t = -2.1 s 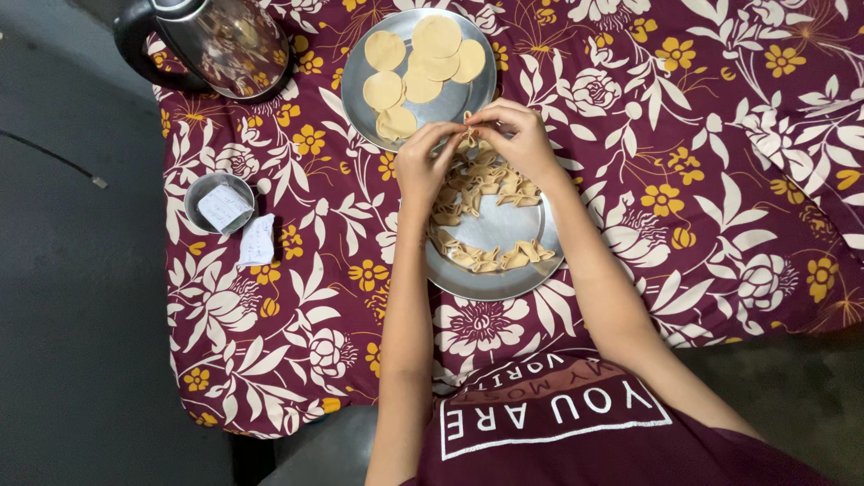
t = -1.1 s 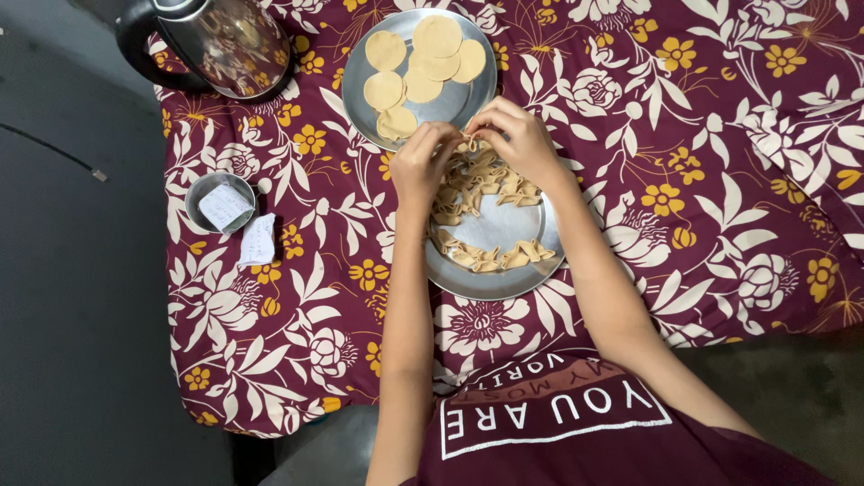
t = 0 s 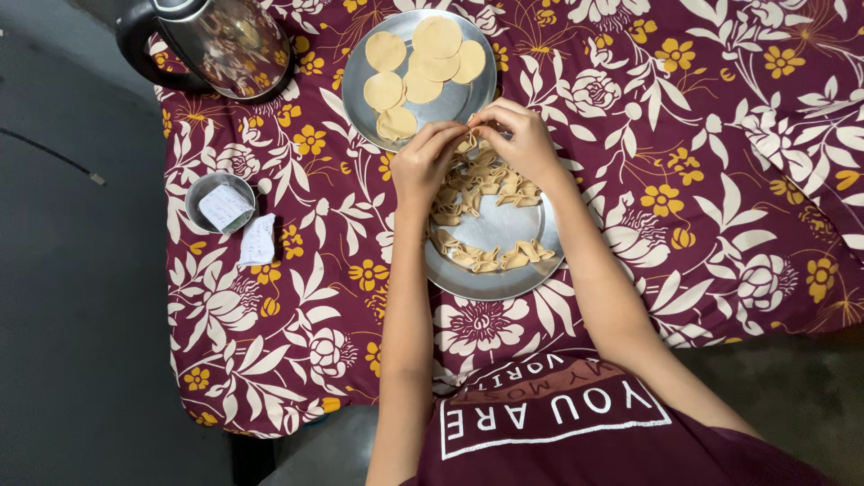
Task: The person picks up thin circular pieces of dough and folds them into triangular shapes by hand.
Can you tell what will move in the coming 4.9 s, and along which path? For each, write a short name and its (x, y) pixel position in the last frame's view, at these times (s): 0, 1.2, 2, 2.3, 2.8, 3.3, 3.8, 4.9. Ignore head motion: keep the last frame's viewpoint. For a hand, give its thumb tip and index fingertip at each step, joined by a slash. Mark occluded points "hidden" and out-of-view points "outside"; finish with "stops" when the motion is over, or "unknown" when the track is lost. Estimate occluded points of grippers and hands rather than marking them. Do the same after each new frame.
thin round dough piece: (471, 134) (463, 131) (441, 163) stops
left hand: (462, 134)/(459, 127) (432, 115)/(432, 97) (381, 131)/(426, 86) (380, 130)/(424, 86) (379, 130)/(422, 84) (382, 130)/(430, 86) (381, 131)/(429, 88) (375, 131)/(422, 84)
right hand: (477, 130)/(474, 121) (471, 137)/(472, 130) (447, 168)/(445, 150) (446, 166)/(445, 150) (455, 159)/(451, 151) stops

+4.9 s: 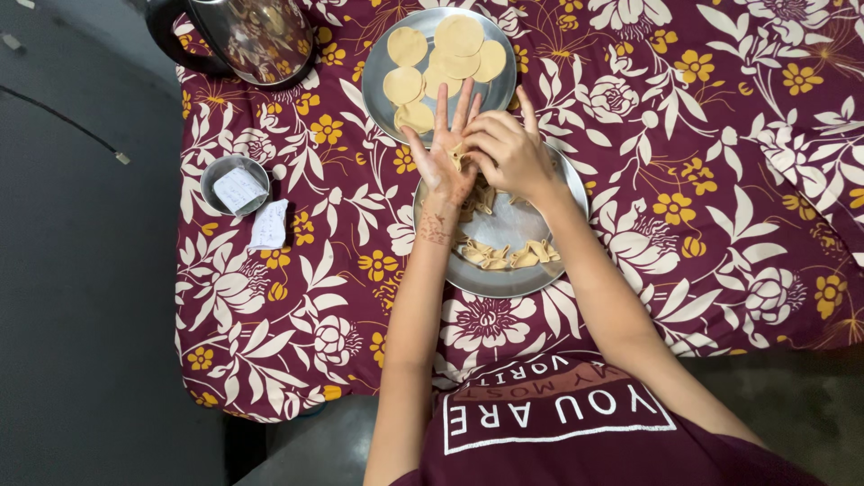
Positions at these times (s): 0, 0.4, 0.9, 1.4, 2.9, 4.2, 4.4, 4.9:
thin round dough piece: (459, 154) (458, 152) (502, 183) (495, 205) hidden hidden hidden hidden
thin round dough piece: (456, 59) (456, 59) (456, 59) (456, 59) (456, 59) (456, 59) (456, 59) (463, 109)
left hand: (394, 124)/(444, 80) (394, 125)/(440, 78) (380, 124)/(419, 78) (382, 120)/(421, 76) (453, 109)/(465, 87) (435, 112)/(439, 97) (439, 116)/(441, 99) (451, 118)/(437, 95)
right hand: (472, 152)/(471, 150) (470, 156)/(466, 153) (495, 176)/(495, 172) (506, 205)/(495, 202) (492, 166)/(487, 155) (469, 89)/(471, 79) (469, 83)/(472, 78) (477, 92)/(480, 86)

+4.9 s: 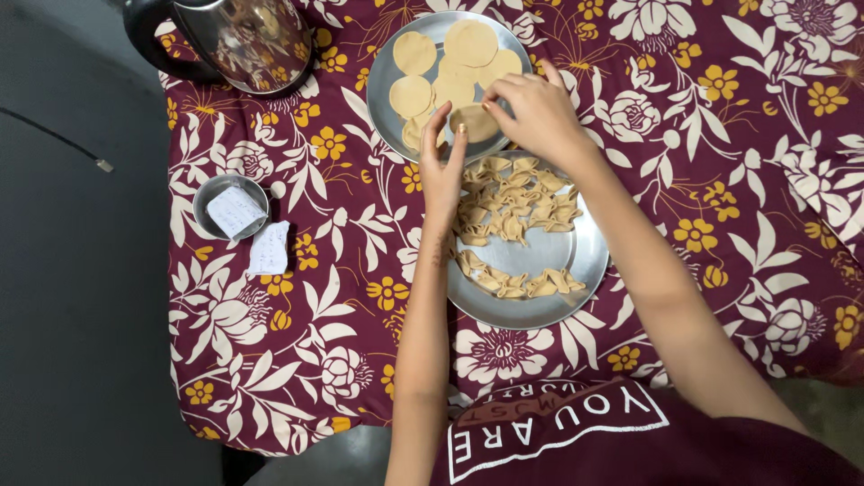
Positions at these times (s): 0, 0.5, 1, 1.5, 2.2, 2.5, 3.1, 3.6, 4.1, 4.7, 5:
thin round dough piece: (474, 123) (503, 170) (493, 157) (504, 154) (496, 149) (493, 147) stops
left hand: (462, 133)/(446, 107) (490, 169)/(487, 154) (476, 149)/(477, 144) (474, 154)/(475, 128) (488, 165)/(485, 155) (484, 158)/(477, 150) (483, 151)/(472, 127) (482, 153)/(479, 142) stops
right hand: (490, 105)/(492, 99) (514, 147)/(507, 144) (504, 149)/(504, 134) (517, 137)/(510, 131) (508, 143)/(498, 135) (508, 143)/(495, 135) (502, 143)/(494, 131) (508, 143)/(500, 129) (513, 141)/(508, 133) (511, 138)/(507, 127) (508, 142)/(504, 134)

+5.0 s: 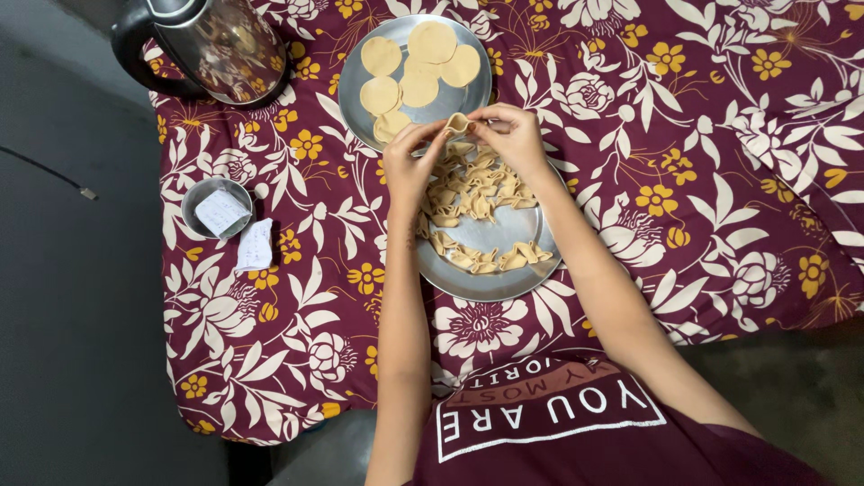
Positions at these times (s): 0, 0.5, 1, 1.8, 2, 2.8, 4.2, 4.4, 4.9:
thin round dough piece: (458, 124) (457, 125) (458, 128) (461, 132) (461, 133) (457, 140) (439, 159) stops
left hand: (445, 133)/(441, 121) (448, 135)/(444, 122) (447, 134)/(448, 121) (453, 137)/(441, 110) (455, 138)/(425, 95) (448, 137)/(443, 112) (376, 133)/(421, 91) (375, 134)/(423, 91) (375, 139)/(416, 94)
right hand: (474, 125)/(471, 118) (473, 131)/(469, 123) (468, 132)/(465, 121) (467, 133)/(465, 126) (467, 132)/(464, 121) (462, 134)/(465, 129) (448, 157)/(449, 150) (450, 157)/(450, 152) (458, 158)/(439, 149)

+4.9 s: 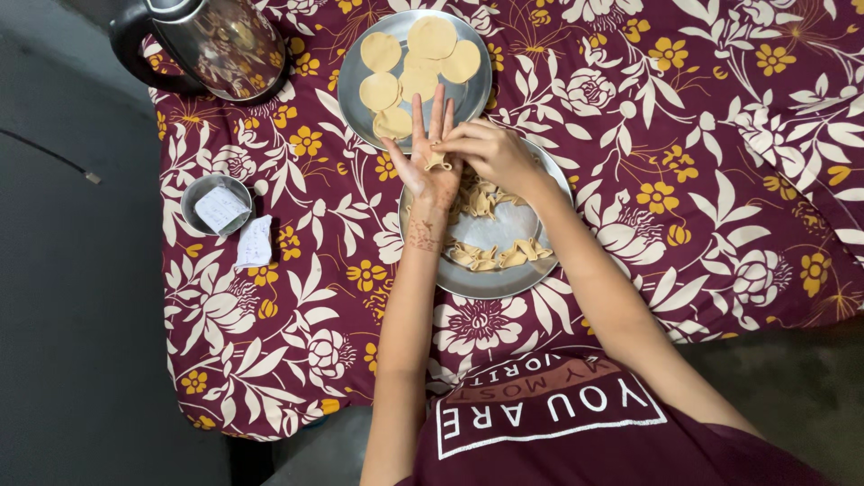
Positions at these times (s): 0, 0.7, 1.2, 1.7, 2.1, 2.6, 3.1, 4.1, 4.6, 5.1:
thin round dough piece: (437, 158) (433, 159) (434, 161) (434, 160) (434, 160) (436, 158) (436, 158) (514, 197) (507, 214) (508, 215)
right hand: (459, 156)/(440, 147) (441, 175)/(435, 140) (438, 169)/(438, 146) (439, 162)/(442, 150) (440, 163)/(443, 151) (441, 168)/(438, 144) (443, 161)/(445, 153) (517, 199)/(514, 186) (512, 216)/(511, 207) (518, 207)/(514, 207)

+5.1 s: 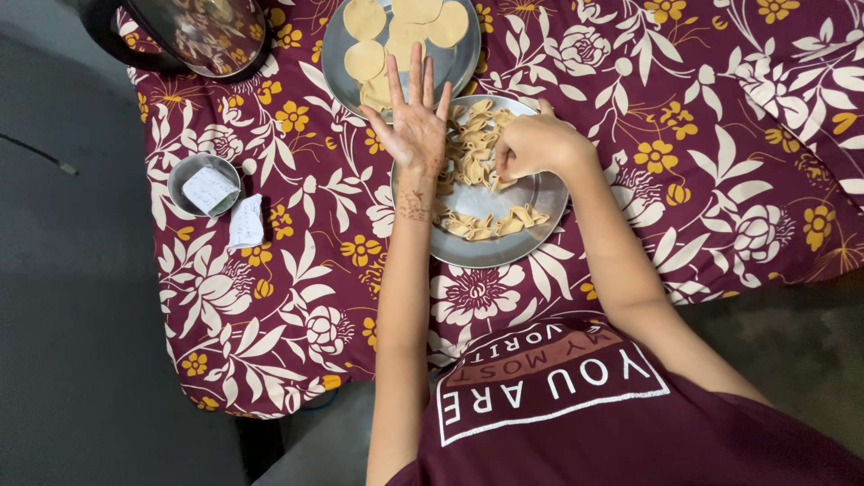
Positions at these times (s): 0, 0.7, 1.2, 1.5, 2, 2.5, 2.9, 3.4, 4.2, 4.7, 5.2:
thin round dough piece: (448, 24) (448, 24) (448, 24) (448, 24) (448, 24) (448, 24) (448, 24) (439, 20) (434, 13) (432, 87) (441, 114)
left hand: (356, 106)/(389, 54) (356, 105)/(389, 54) (345, 104)/(374, 54) (378, 82)/(416, 64) (412, 80)/(446, 88) (387, 84)/(416, 84) (389, 82)/(414, 79) (390, 80)/(413, 76) (395, 83)/(417, 79) (450, 106)/(433, 68) (446, 116)/(447, 104)
right hand: (512, 175)/(508, 175) (512, 173)/(509, 173) (512, 179)/(513, 176) (490, 159)/(497, 158) (477, 144)/(477, 133) (473, 100)/(473, 96) (452, 57)/(457, 42) (449, 44)/(461, 39) (447, 32)/(443, 31) (457, 88)/(446, 78) (464, 116)/(456, 90)

